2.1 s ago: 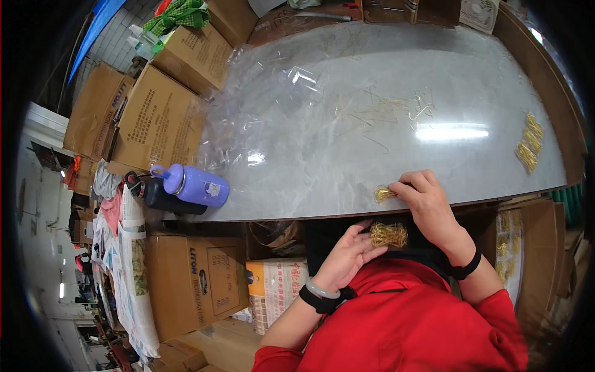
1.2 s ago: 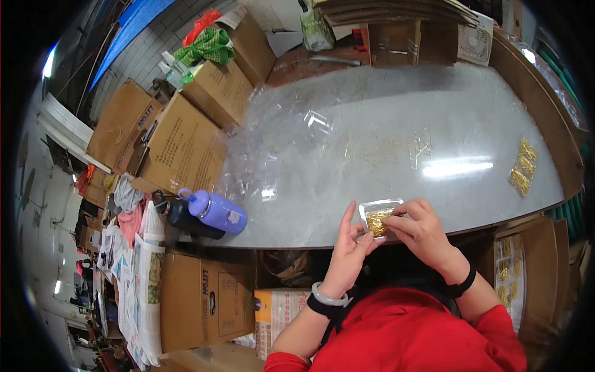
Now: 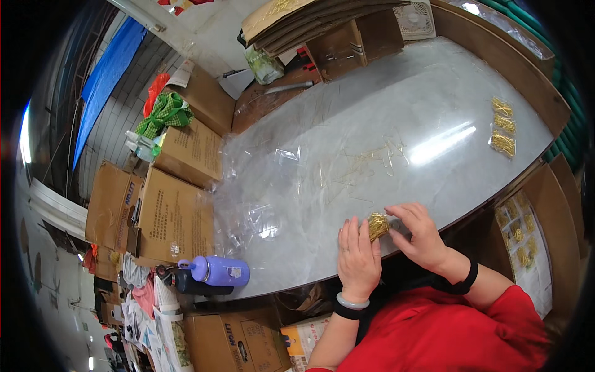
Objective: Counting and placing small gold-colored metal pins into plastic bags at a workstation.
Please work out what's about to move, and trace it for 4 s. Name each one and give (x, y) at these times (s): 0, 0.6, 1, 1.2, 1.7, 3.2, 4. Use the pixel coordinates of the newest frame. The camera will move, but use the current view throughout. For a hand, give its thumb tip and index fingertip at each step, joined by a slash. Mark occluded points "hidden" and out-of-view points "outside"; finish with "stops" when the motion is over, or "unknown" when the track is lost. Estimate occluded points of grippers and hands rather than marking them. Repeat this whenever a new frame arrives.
clear plastic tray filled with gold pins: (377, 226) (366, 236) (369, 237) (392, 223) (440, 193) (494, 130) (494, 130)
left hand: (375, 240)/(364, 221) (378, 254)/(348, 219) (374, 263)/(338, 219) (375, 262)/(335, 219) (373, 261)/(343, 223) (351, 252)/(330, 232) (351, 252)/(330, 244)
right hand: (393, 231)/(387, 212) (384, 253)/(374, 228) (378, 248)/(368, 226) (400, 235)/(390, 215) (443, 209)/(443, 187) (410, 125)/(417, 104) (310, 125)/(308, 110)

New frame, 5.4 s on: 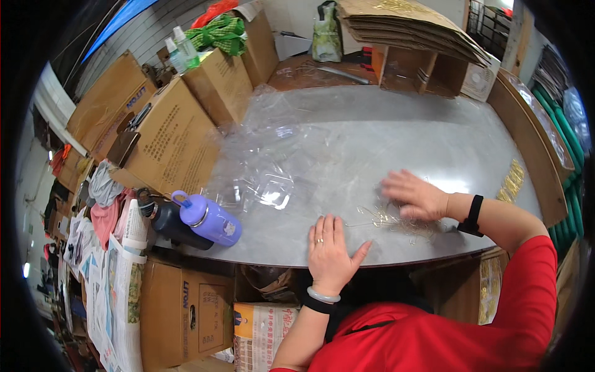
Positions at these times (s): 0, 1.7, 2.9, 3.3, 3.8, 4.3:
bunch of loose gold pins: (398, 218) (390, 225) (398, 238) (387, 237) (411, 234) (410, 235)
left hand: (367, 242)/(336, 220) (404, 237)/(365, 208) (385, 255)/(370, 218) (380, 250)/(366, 223) (399, 249)/(391, 213) (396, 252)/(386, 218)
right hand: (401, 215)/(387, 187) (390, 200)/(381, 197) (410, 247)/(413, 217) (395, 246)/(394, 227) (407, 245)/(405, 217) (423, 237)/(429, 211)

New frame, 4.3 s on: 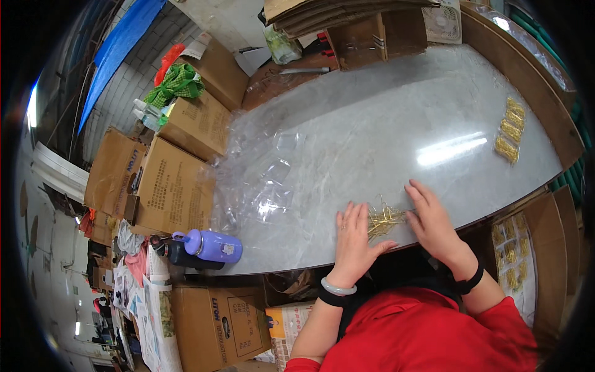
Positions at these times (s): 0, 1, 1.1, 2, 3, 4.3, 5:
bunch of loose gold pins: (383, 220) (382, 223) (383, 223) (380, 222) (363, 229) (368, 226) (383, 224)
left hand: (387, 236)/(366, 204) (384, 233)/(373, 204) (384, 233)/(373, 203) (381, 233)/(369, 202) (364, 241)/(342, 209) (371, 235)/(363, 221) (380, 238)/(376, 218)
right hand: (411, 215)/(410, 186) (395, 215)/(388, 204) (393, 215)/(387, 205) (405, 220)/(399, 209) (380, 238)/(371, 219) (382, 238)/(369, 220) (405, 236)/(396, 211)

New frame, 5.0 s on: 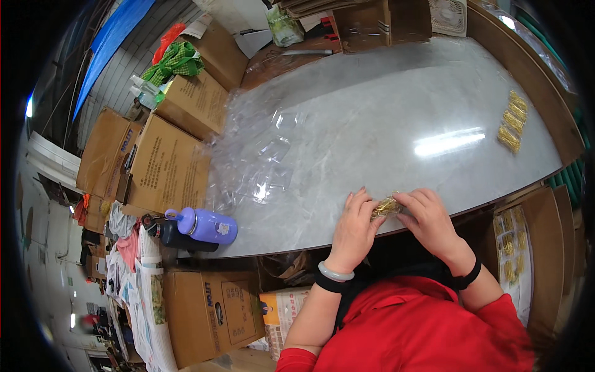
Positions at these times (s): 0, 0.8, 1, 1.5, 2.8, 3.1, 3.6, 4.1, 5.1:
bunch of loose gold pins: (386, 206) (380, 210) (383, 207) (373, 216) (377, 210) (379, 210) (382, 209) (367, 260) (365, 222)
clear plastic tray: hidden hidden hidden hidden (301, 177) (323, 198) (356, 264) (368, 262) (367, 223)
left hand: (382, 220)/(378, 199) (377, 220)/(365, 185) (373, 222)/(368, 187) (372, 225)/(355, 187) (301, 202)/(302, 189) (306, 207)/(297, 197) (327, 264)/(329, 267) (351, 255)/(356, 257) (371, 228)/(361, 212)
right hand: (407, 219)/(399, 192) (395, 213)/(379, 196) (394, 217)/(380, 194) (381, 221)/(374, 198) (396, 210)/(385, 200) (396, 210)/(386, 197) (396, 211)/(385, 198) (389, 257)/(371, 247) (381, 226)/(371, 213)

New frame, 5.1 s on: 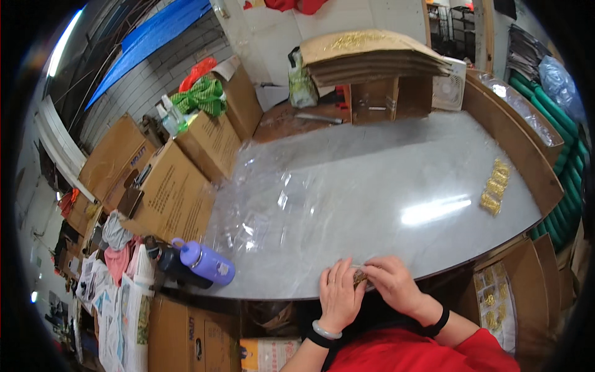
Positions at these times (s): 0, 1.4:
left hand: (363, 282)/(355, 268) (369, 278)/(338, 253)
right hand: (373, 280)/(365, 268) (363, 262)/(362, 258)

